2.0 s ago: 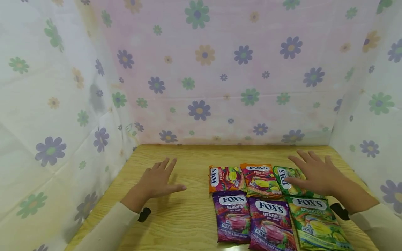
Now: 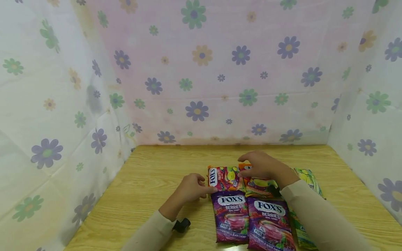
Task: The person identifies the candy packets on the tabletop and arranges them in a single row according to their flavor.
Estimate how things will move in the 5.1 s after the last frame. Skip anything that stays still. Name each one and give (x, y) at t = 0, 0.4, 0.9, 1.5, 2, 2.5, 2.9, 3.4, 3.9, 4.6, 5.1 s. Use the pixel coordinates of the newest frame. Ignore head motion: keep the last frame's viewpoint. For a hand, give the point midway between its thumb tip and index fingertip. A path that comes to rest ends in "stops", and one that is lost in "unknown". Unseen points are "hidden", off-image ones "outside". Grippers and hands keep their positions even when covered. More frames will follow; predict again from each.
orange Fox's Fruits candy packet: (225, 178) (225, 178) (226, 179) (226, 179) (223, 177) (216, 174) (210, 171) (200, 163) (187, 157) (174, 160) (167, 163)
left hand: (207, 184) (209, 187) (210, 188) (208, 186) (204, 181) (195, 174) (188, 168) (177, 157) (167, 155) (156, 157) (149, 160)
right hand: (233, 168) (228, 169) (225, 172) (225, 170) (223, 167) (219, 164) (217, 163) (209, 157) (196, 157) (182, 162) (176, 168)

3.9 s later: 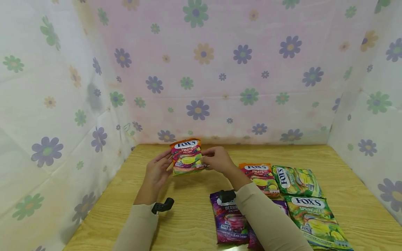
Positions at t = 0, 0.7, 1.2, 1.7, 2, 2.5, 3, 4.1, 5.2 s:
orange Fox's Fruits candy packet: (187, 156) (175, 159) (167, 163) (163, 166) stops
left hand: (167, 154) (156, 156) (149, 159) (145, 161) (141, 162) (137, 161) (134, 159) (149, 148) (194, 144)
right hand: (196, 156) (182, 161) (176, 167) (172, 171) (171, 173) (170, 173) (171, 171) (187, 158) (220, 158)

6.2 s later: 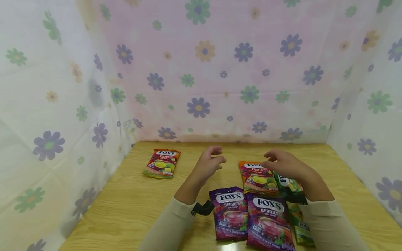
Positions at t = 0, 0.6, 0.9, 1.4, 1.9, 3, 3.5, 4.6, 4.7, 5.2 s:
left hand: (221, 153) (227, 161) (230, 164) (233, 166) (234, 169) (235, 171) (235, 170) (233, 169) stops
right hand: (256, 159) (264, 160) (269, 163) (271, 170) (268, 172) (264, 169) (261, 170) (261, 175) (260, 176) (258, 178)

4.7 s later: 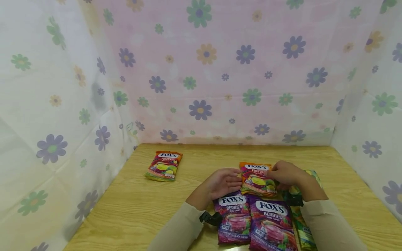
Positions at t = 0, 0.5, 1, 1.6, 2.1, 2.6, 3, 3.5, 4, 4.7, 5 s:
orange Fox's Fruits candy packet: (258, 179) (257, 178) (255, 173) (238, 164) (224, 160) (214, 154) (204, 153) (195, 155) (193, 162) (191, 167) (189, 167)
left hand: (235, 172) (235, 171) (234, 169) (216, 163) (203, 159) (193, 154) (183, 151) (174, 151) (174, 156) (170, 157) (168, 157)
right hand: (263, 179) (261, 181) (258, 172) (243, 162) (231, 157) (221, 153) (211, 152) (202, 155) (199, 161) (198, 166) (196, 168)

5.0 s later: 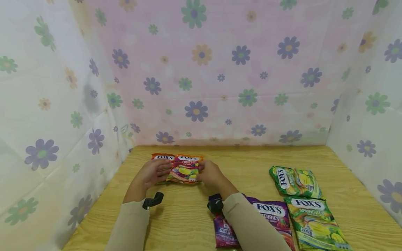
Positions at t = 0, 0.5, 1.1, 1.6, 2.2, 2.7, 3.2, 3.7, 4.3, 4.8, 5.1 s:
purple Fox's Berries candy packet: (224, 229) (224, 229) (224, 229) (224, 229) (224, 229) (224, 229) (224, 229) (224, 229) (224, 229) (230, 221) (230, 221)
left hand: (165, 160) (163, 160) (160, 159) (161, 157) (174, 157) (185, 163) (191, 171) (193, 181) (207, 187) (212, 199) (211, 200)
right hand: (193, 170) (189, 172) (188, 171) (191, 166) (197, 168) (207, 170) (219, 171) (230, 177) (234, 190) (235, 194) (236, 193)

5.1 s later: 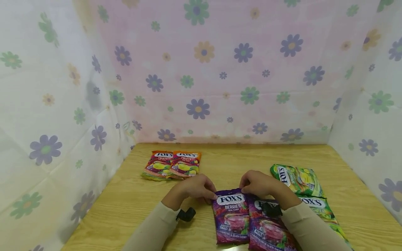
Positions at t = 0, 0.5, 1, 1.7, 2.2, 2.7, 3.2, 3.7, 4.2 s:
purple Fox's Berries candy packet: (231, 216) (226, 206) (225, 203) (221, 193) (222, 191) (224, 185) (221, 174) (219, 161) (214, 150)
left hand: (212, 197) (209, 183) (211, 183) (209, 175) (212, 177) (214, 182) (210, 173) (205, 162) (198, 155)
right hand: (237, 190) (235, 183) (235, 179) (228, 184) (229, 184) (230, 178) (225, 177) (224, 165) (221, 156)

